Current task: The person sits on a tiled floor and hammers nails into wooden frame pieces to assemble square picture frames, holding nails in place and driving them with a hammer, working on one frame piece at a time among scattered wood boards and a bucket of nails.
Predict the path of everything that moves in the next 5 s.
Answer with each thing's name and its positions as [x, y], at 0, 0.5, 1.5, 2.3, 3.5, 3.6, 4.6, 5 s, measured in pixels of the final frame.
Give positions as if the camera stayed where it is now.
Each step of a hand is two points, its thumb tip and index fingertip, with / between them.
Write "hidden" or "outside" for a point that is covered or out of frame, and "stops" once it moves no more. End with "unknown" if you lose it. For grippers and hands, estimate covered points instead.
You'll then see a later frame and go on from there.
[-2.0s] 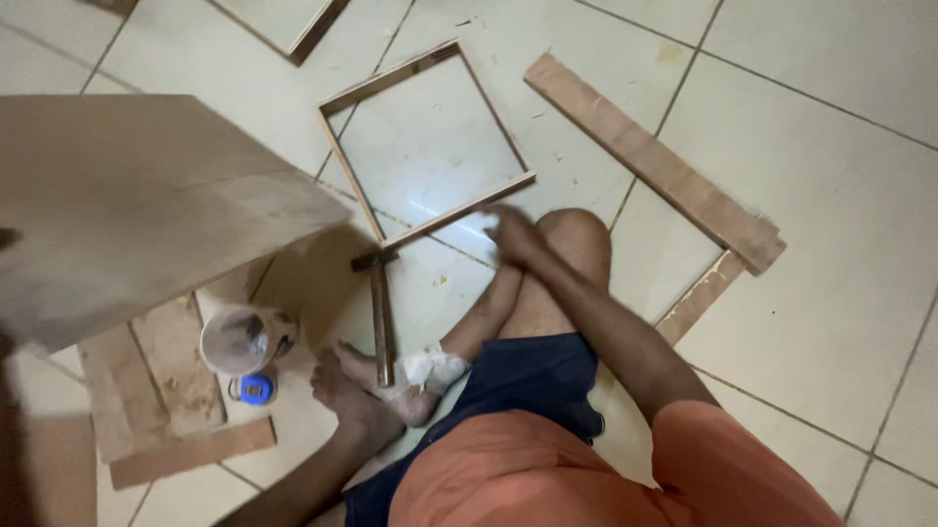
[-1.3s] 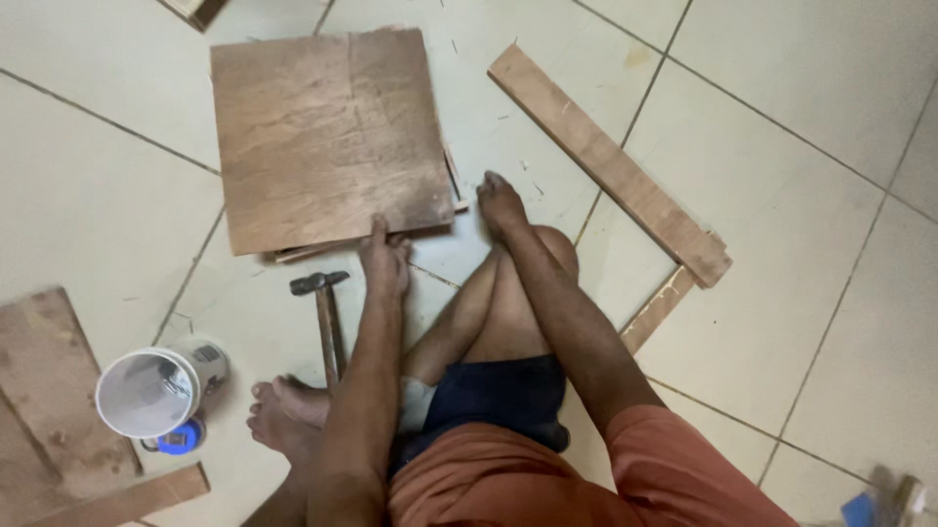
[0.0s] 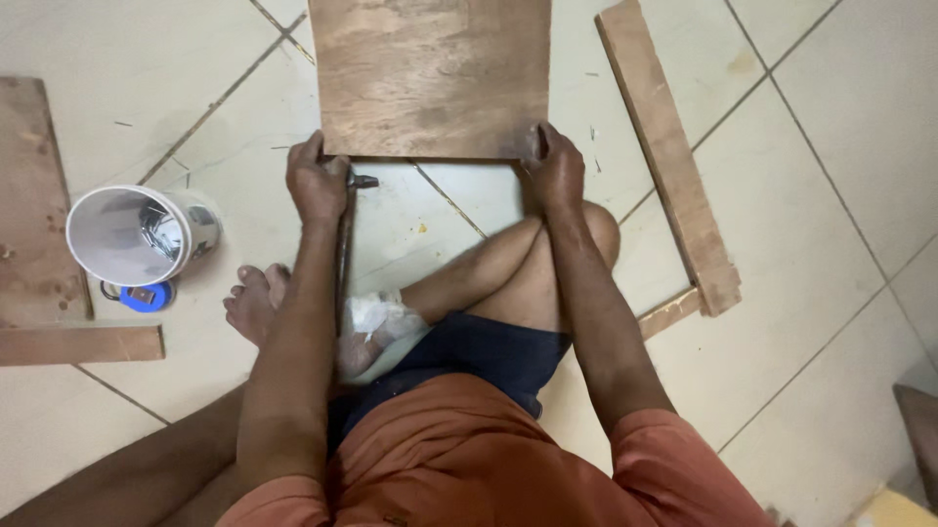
square plywood board: [431, 62] [432, 46] [433, 31] [431, 60] [436, 62] [438, 60] [448, 42] [450, 44]
left hand: [342, 157]/[320, 130] [352, 158]/[330, 131] [342, 151]/[338, 124] [336, 147]/[329, 131] [341, 142]/[333, 138] stops
right hand: [521, 161]/[545, 124] [526, 151]/[552, 101] [538, 143]/[552, 105] [535, 140]/[550, 115] [540, 136]/[562, 110] [549, 130]/[571, 112] [562, 132]/[571, 121] [566, 134]/[574, 125]

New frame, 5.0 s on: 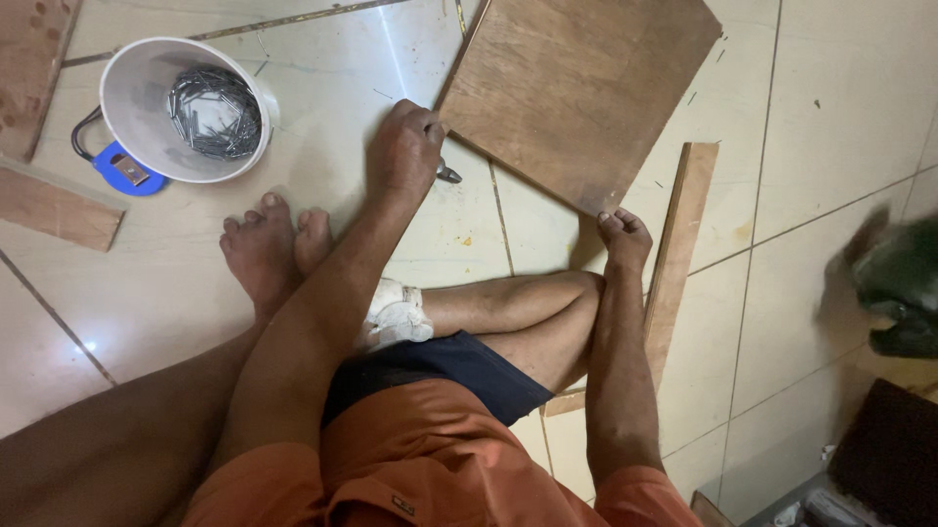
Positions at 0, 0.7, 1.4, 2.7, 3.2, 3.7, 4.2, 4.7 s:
square plywood board: [577, 91] [564, 96] [560, 99] [532, 112] [538, 100] [557, 70] [560, 67] [556, 60]
left hand: [438, 119]/[435, 119] [435, 120]/[428, 119] [427, 117]/[422, 121] [425, 117]/[426, 118] [422, 116]/[431, 113] [423, 112]/[428, 111] [438, 122]/[432, 107] [437, 130]/[433, 99]
right hand: [606, 214]/[613, 209] [600, 210]/[610, 205] [597, 210]/[604, 206] [583, 213]/[603, 194] [585, 208]/[605, 189] [578, 206]/[606, 185] [586, 208]/[607, 186] [585, 201]/[603, 179]

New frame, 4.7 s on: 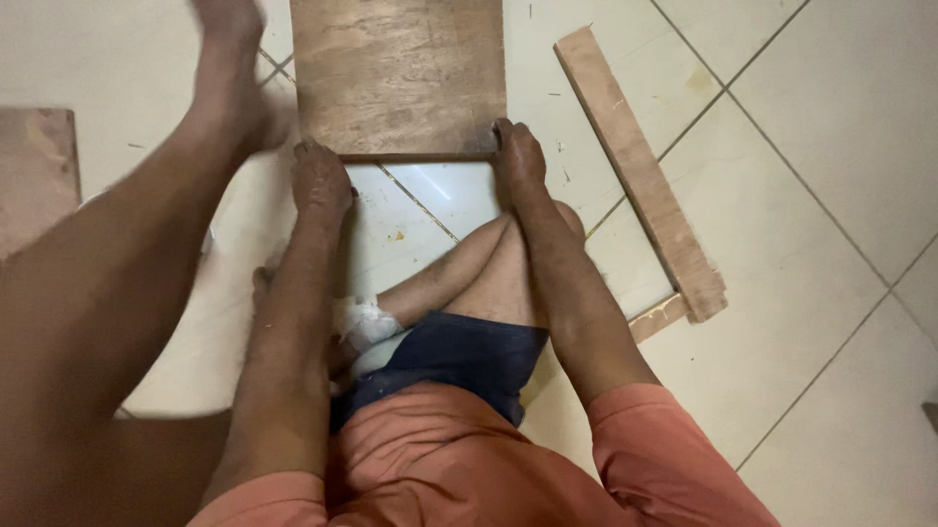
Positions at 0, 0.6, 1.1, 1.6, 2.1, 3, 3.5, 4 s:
square plywood board: [400, 66] [405, 47] [414, 87] [411, 114] stops
left hand: [336, 170]/[322, 151] [322, 166]/[313, 170] [348, 182]/[329, 151] outside outside outside [346, 12]/[354, 22] [402, 239]/[398, 239]
right hand: [497, 150]/[497, 123] [503, 144]/[497, 131] [508, 152]/[512, 143] [449, 218]/[447, 208] [409, 271]/[413, 265] [406, 271]/[407, 265] [407, 267]/[406, 258] [428, 255]/[433, 242]

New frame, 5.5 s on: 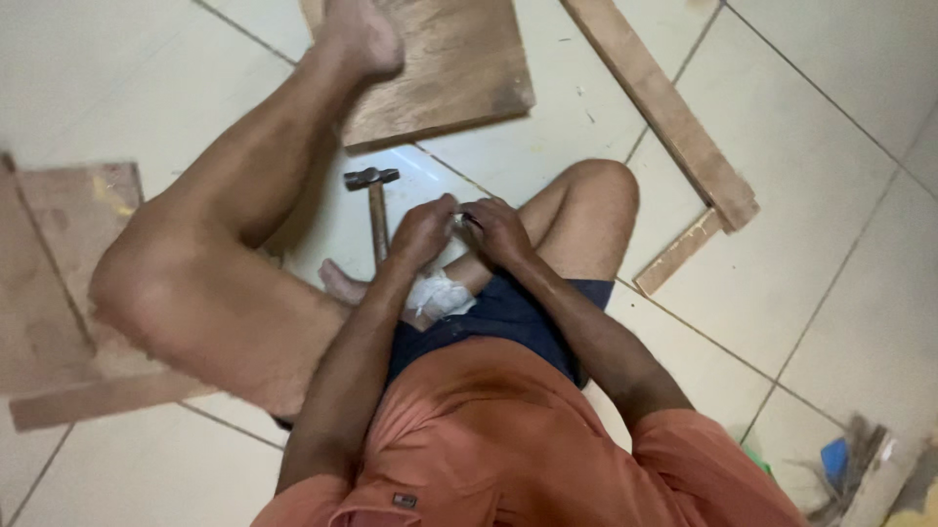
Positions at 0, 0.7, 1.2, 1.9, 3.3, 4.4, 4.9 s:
wooden-handled hammer: [377, 217] [390, 215] [392, 218] [402, 212] [398, 233] [394, 227] [467, 158]
left hand: [446, 219]/[449, 207] [400, 264]/[374, 215] [396, 272]/[377, 226] [412, 243]/[407, 212] [399, 240]/[386, 223] [404, 276]/[402, 271] [457, 204]/[451, 194]
right hand: [462, 224]/[459, 212] [525, 98]/[528, 89] [507, 112]/[517, 98] [512, 131]/[513, 122] [505, 115]/[516, 88] [505, 113]/[525, 84] [506, 113]/[526, 86]

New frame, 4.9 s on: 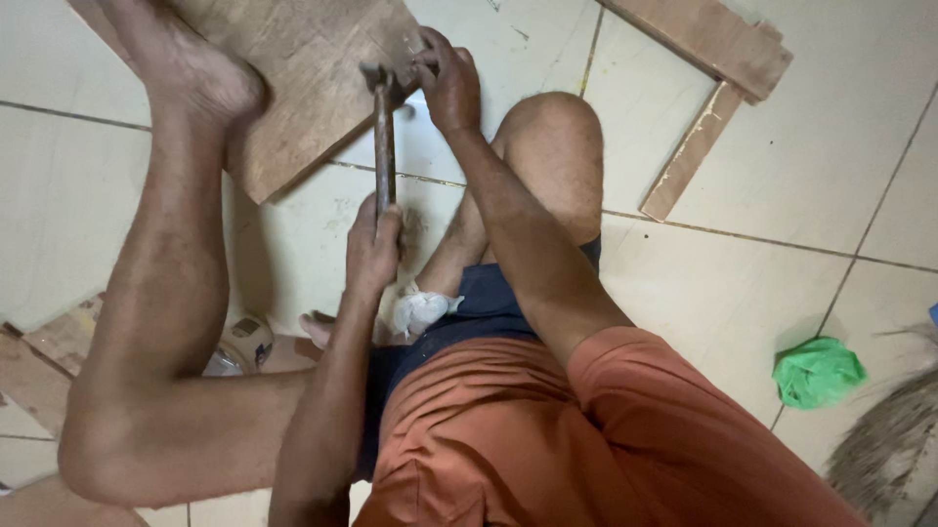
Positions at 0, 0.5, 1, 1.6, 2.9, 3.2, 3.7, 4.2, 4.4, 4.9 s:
wooden-handled hammer: [384, 146] [401, 103] [376, 134] [377, 140] [388, 116] [369, 86] [366, 95] [394, 121] [368, 103] [397, 127]
left hand: [392, 208]/[388, 191] [403, 177]/[396, 155] [385, 189]/[380, 177] [383, 193]/[378, 178] [397, 195]/[388, 164] [382, 181]/[369, 153] [381, 195]/[370, 156] [394, 180]/[383, 154] [377, 185]/[369, 162] [388, 180]/[376, 162]
right hand: [415, 59]/[421, 16] [416, 66]/[418, 21] [425, 51]/[441, 2] [428, 70]/[419, 5] [428, 52]/[440, 19] stops

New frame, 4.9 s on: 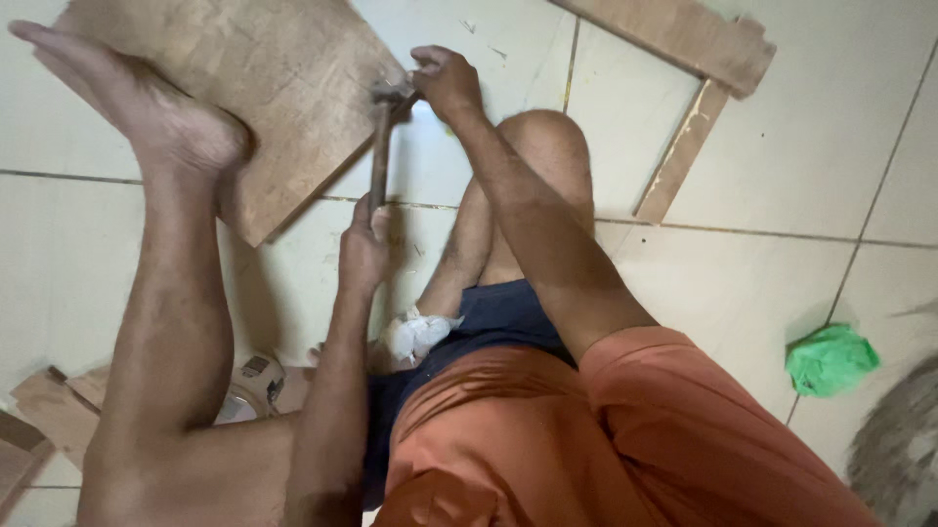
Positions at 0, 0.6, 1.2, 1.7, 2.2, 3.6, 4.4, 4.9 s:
wooden-handled hammer: [381, 154] [388, 284] [370, 289] [343, 309] [350, 297] stops
left hand: [376, 209]/[363, 190] [413, 328]/[419, 326] [404, 326]/[410, 329] [380, 329]/[384, 326] [386, 314]/[389, 307] stops
right hand: [404, 73]/[409, 44] [291, 217]/[263, 208] [271, 214]/[270, 207] [321, 231]/[312, 222] [261, 220]/[237, 180] [414, 231]/[420, 232] [404, 226]/[399, 229] [378, 200]/[372, 201]

